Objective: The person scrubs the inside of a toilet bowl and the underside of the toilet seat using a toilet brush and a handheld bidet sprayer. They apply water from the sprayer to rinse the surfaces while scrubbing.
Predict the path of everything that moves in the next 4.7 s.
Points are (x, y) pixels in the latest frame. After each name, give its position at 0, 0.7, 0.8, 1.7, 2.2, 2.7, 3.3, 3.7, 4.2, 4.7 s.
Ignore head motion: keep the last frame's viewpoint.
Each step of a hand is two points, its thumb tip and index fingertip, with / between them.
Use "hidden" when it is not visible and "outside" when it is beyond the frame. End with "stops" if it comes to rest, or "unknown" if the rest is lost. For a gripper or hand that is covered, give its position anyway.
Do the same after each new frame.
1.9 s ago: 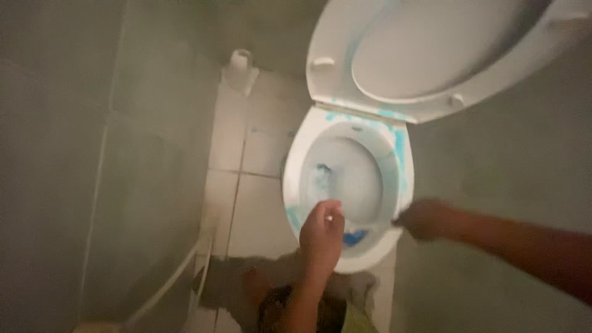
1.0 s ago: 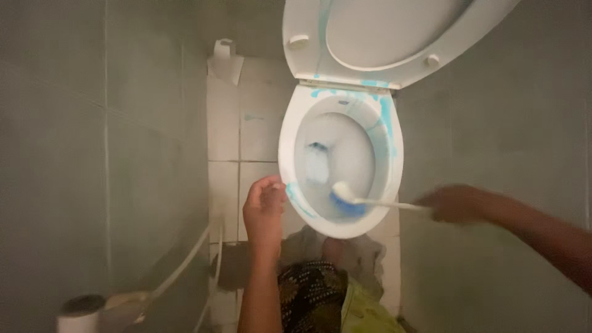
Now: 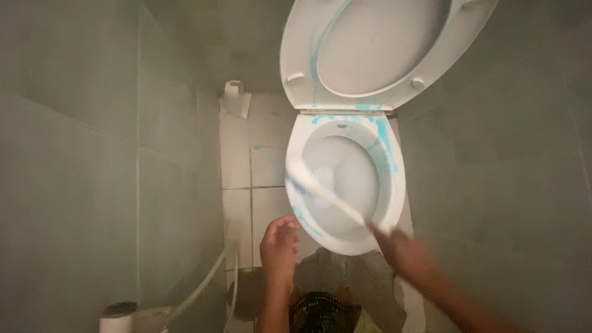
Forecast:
white toilet brush with blue bristles: (332, 199) (374, 127) (363, 128) (350, 134) (348, 129) (345, 130) (343, 125) (376, 142) (371, 142) (378, 143)
left hand: (293, 223)/(295, 220) (338, 218)/(339, 212) (353, 210)/(354, 202) (379, 198)/(377, 192) (368, 199)/(367, 193) (361, 201)/(361, 196) (367, 200)/(368, 193) (368, 202)/(368, 196) (358, 203)/(358, 198) (357, 200)/(359, 194)
right hand: (384, 242)/(369, 219) (443, 159)/(420, 142) (434, 158)/(413, 141) (411, 165)/(393, 148) (413, 162)/(392, 146) (408, 157)/(392, 141) (411, 144)/(390, 132) (437, 179)/(421, 164) (422, 181)/(413, 164) (414, 176)/(412, 161)

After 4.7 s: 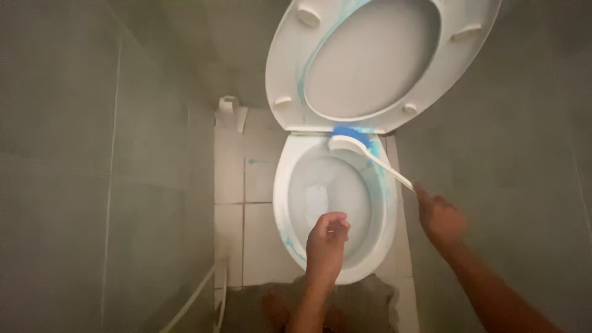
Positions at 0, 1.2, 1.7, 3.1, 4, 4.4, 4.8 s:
white toilet brush with blue bristles: (372, 157) (384, 147) (383, 144) (392, 213) (385, 216) (380, 218) (373, 274)
left hand: (342, 222)/(345, 215) (352, 226)/(353, 221) (357, 227)/(360, 223) (397, 247)/(393, 242) (402, 255)/(406, 264) (396, 264)/(396, 273) (385, 317)/(385, 329)
right hand: (408, 193)/(407, 178) (436, 181)/(436, 174) (437, 175)/(432, 162) (443, 252)/(440, 238) (413, 277)/(409, 261) (407, 282)/(407, 265) outside/(392, 313)

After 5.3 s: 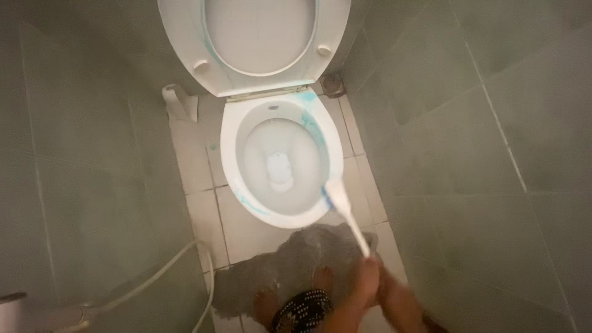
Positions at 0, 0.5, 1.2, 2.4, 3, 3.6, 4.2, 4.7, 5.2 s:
white toilet brush with blue bristles: (352, 222) (343, 230) (351, 214) (301, 226) (296, 231) (279, 200) (263, 174) (263, 143) (256, 126)
left hand: (370, 258)/(375, 269) (366, 262)/(375, 272) (369, 255)/(374, 268) (329, 253)/(343, 252) (327, 247)/(345, 245) (308, 212)/(322, 212) (294, 189)/(308, 189) (293, 161)/(304, 166) (284, 147)/(294, 152)
right hand: (377, 268)/(379, 250) (375, 277)/(376, 256) (373, 273)/(377, 250) (338, 270)/(334, 246) (347, 274)/(338, 246) (324, 228)/(319, 207) (306, 202)/(303, 186) (299, 173)/(303, 169) (294, 165)/(297, 155)

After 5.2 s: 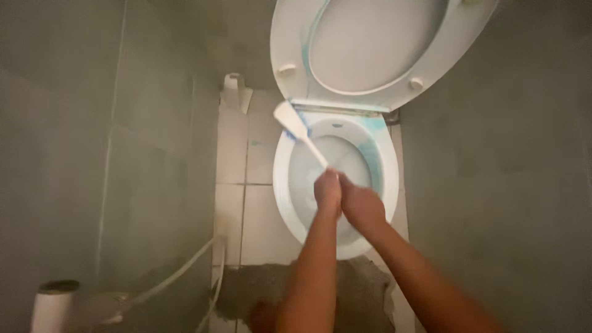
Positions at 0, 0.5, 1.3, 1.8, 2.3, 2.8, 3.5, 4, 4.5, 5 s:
white toilet brush with blue bristles: (311, 145) (305, 164) (310, 210) (314, 213) (314, 229) (322, 220) (332, 257) (345, 254) (390, 247) (401, 194)
left hand: (332, 172)/(339, 180) (328, 194)/(340, 197) (336, 230)/(350, 232) (338, 236)/(350, 239) (342, 249)/(354, 249) (349, 239)/(363, 239) (361, 283)/(376, 283) (371, 296)/(382, 300) (408, 291)/(414, 299) (420, 238)/(427, 248)
right hand: (342, 194)/(344, 185) (345, 214)/(343, 194) (348, 253)/(345, 230) (350, 258)/(349, 238) (353, 278)/(352, 252) (365, 269)/(363, 243) (378, 314)/(375, 283) (390, 328)/(389, 305) (417, 328)/(419, 307) (432, 264)/(434, 249)

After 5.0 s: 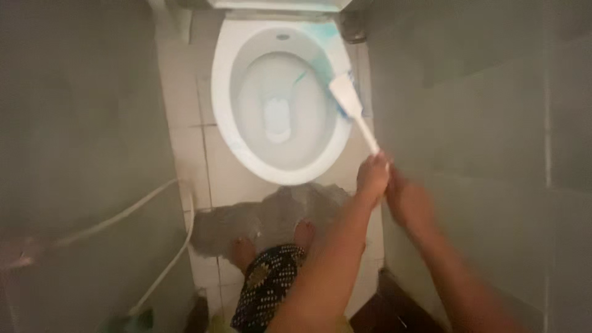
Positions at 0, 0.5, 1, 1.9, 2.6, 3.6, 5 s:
white toilet brush with blue bristles: (361, 122) (345, 87) (349, 84) (329, 74) (302, 68) (270, 56) outside
left hand: (380, 166)/(387, 176) (370, 130)/(376, 138) (370, 129)/(371, 140) (355, 108)/(360, 117) (330, 97)/(337, 103) (257, 96)/(257, 94) outside
right hand: (389, 190)/(393, 176) (376, 139)/(379, 130) (378, 139)/(380, 129) (365, 122)/(365, 108) (333, 109)/(333, 93) (300, 117)/(305, 99) (337, 21)/(341, 8)

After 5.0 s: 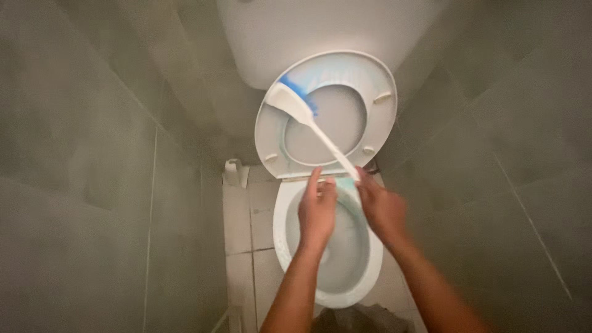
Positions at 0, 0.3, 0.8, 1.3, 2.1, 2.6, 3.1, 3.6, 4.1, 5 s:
white toilet brush with blue bristles: (317, 130) (376, 135) (340, 131) (327, 120) (328, 125) (383, 138) (374, 176) (373, 179) (341, 194) (387, 193)
left hand: (332, 182)/(321, 167) (373, 204)/(361, 185) (339, 205)/(330, 190) (384, 187)/(349, 160) (376, 194)/(349, 167) (388, 194)/(373, 171) (381, 217)/(377, 216) (378, 226)/(376, 229) (344, 248)/(343, 246) (345, 237)/(344, 230)
right hand: (365, 188)/(366, 178) (382, 195)/(379, 191) (361, 186)/(358, 191) (357, 193)/(358, 185) (356, 196)/(356, 195) (379, 207)/(377, 196) (375, 232)/(378, 218) (379, 241)/(381, 232) (377, 223)/(376, 211) (418, 222)/(417, 213)

